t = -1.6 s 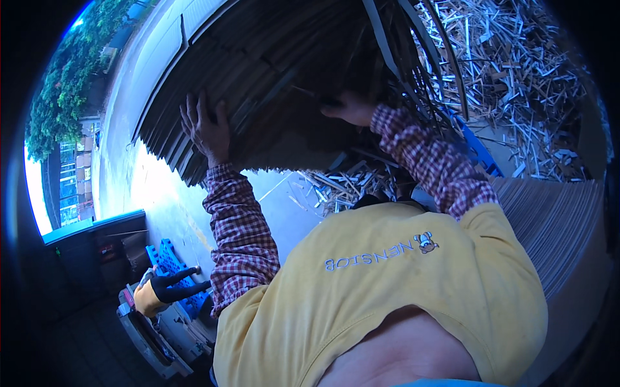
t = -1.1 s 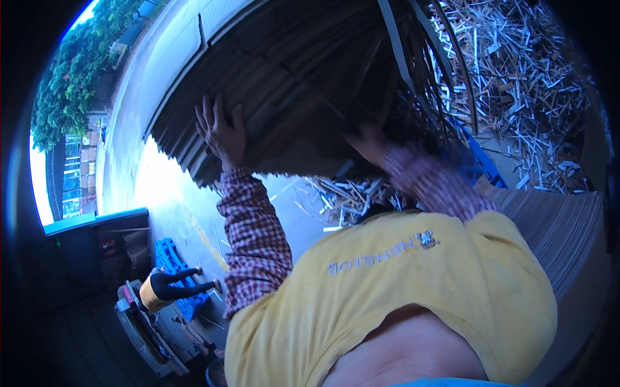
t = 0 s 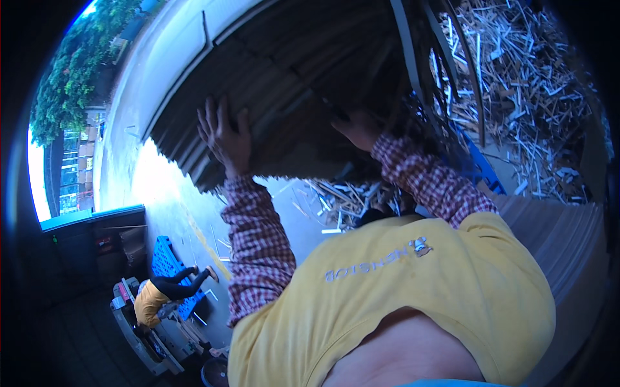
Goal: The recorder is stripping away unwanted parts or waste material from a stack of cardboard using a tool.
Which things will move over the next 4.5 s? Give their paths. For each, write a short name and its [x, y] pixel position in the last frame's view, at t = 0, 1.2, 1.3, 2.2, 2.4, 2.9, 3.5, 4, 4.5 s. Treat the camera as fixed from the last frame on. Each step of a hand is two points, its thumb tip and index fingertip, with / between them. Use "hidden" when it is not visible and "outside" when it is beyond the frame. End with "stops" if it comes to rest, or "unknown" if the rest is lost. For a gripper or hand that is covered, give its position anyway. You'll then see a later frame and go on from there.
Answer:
black-handled long-nose pliers: [334, 108] [342, 115] [336, 109] [375, 149] [350, 112] [341, 114] [424, 164] [343, 104] [402, 191]
right hand: [330, 121]/[336, 120] [341, 127]/[344, 125] [335, 124]/[340, 123] [376, 162]/[375, 155] [350, 125]/[351, 117] [337, 123]/[339, 117] [422, 178]/[423, 170] [338, 117]/[344, 119] [398, 203]/[398, 190]

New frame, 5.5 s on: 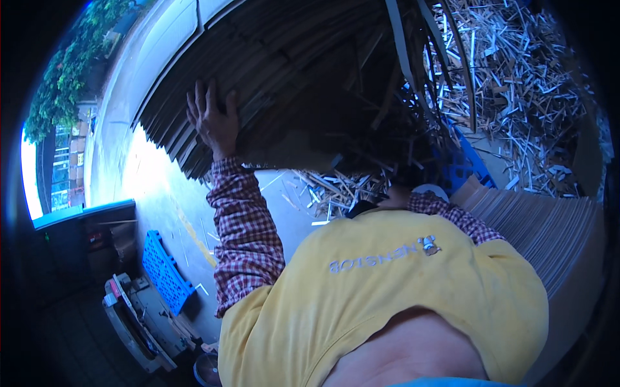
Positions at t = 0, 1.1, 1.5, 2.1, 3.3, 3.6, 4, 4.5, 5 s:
black-handled long-nose pliers: hidden [305, 102] [300, 88] [281, 138] [270, 152] [252, 161] [274, 159] [250, 147] [276, 139]
left hand: [233, 93]/[215, 80] [212, 166]/[195, 164] [208, 166]/[194, 164] [221, 176]/[217, 170] [186, 201]/[182, 195] [186, 111]/[175, 99] [189, 112]/[182, 97] stops
right hand: [374, 195]/[372, 182] [306, 110]/[321, 119] [306, 103]/[323, 103] [292, 152]/[307, 151] [274, 164]/[290, 165] [257, 171]/[272, 177] [281, 173]/[295, 169] [256, 160]/[268, 159] [283, 153]/[301, 146]

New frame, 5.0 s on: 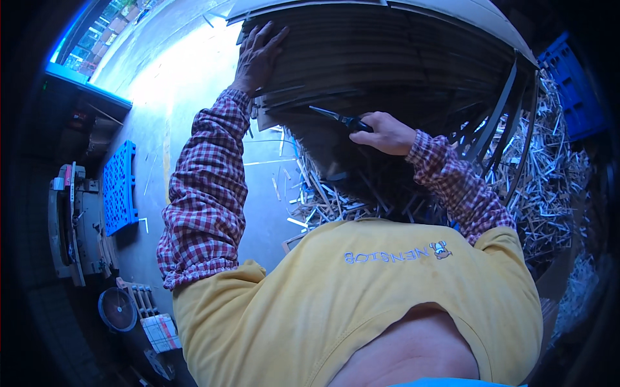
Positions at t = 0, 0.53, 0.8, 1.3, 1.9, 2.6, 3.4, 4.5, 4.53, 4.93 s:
black-handled long-nose pliers: [349, 122] [323, 216] [366, 137] [356, 111] [339, 174] [345, 144] [310, 122] [317, 196] [319, 187] [323, 108]
left hand: [282, 48]/[289, 29] [281, 46]/[287, 27] [300, 89]/[301, 63] [281, 84]/[289, 68] [278, 84]/[286, 67] [305, 153]/[303, 144] [298, 131]/[302, 116] [271, 96]/[263, 75] [273, 96]/[266, 74] [270, 94]/[267, 78]
right hand: [348, 138]/[364, 143] [325, 219]/[332, 214] [360, 149]/[361, 152] [354, 120]/[359, 130] [336, 182]/[344, 190] [340, 155]/[345, 166] [299, 126]/[303, 142] [314, 192]/[323, 191] [318, 190]/[327, 189] [322, 115]/[329, 129]

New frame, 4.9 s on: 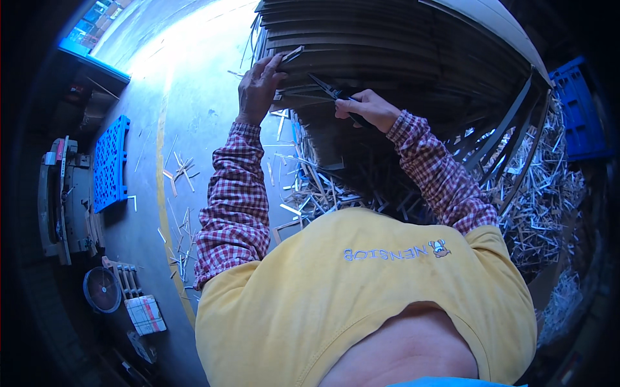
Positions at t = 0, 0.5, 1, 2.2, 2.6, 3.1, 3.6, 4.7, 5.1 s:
black-handled long-nose pliers: [336, 95] [340, 95] [350, 93] [354, 92] [352, 94] [351, 95] [369, 108] [388, 99] [417, 100]
left hand: [281, 75]/[281, 58] [279, 70]/[268, 53] [281, 74]/[275, 55] [281, 71]/[272, 61] stops
right hand: [335, 102]/[338, 116] [336, 95]/[340, 114] [349, 93]/[351, 113] [351, 104]/[357, 115] [351, 101]/[354, 116] [347, 104]/[350, 119] [368, 118]/[366, 129] [388, 108]/[387, 124] [415, 108]/[424, 118]

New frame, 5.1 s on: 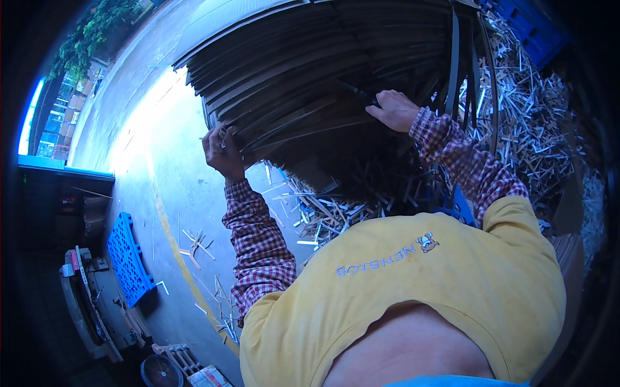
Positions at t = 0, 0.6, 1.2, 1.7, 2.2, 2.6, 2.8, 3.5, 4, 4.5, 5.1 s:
black-handled long-nose pliers: [366, 98] [348, 144] [283, 124] [310, 155] [323, 200] [305, 136] [310, 139] [364, 130] [350, 174] [360, 154] [352, 137]
left hand: [229, 129]/[222, 126] [264, 133]/[251, 129] [279, 135]/[274, 119] [272, 171]/[268, 160] [321, 196]/[315, 187] [291, 151]/[287, 140] [310, 145]/[305, 135] [331, 167]/[324, 158] [320, 154]/[310, 132] [317, 141]/[312, 123] [250, 201]/[238, 189]
right hand: [367, 106]/[381, 111] [355, 156]/[360, 156] [288, 137]/[299, 129] [314, 166]/[329, 167] [322, 203]/[327, 206] [308, 145]/[314, 153] [311, 151]/[313, 158] [368, 145]/[371, 149] [355, 183]/[362, 188] [367, 163]/[371, 173] [353, 150]/[357, 155]

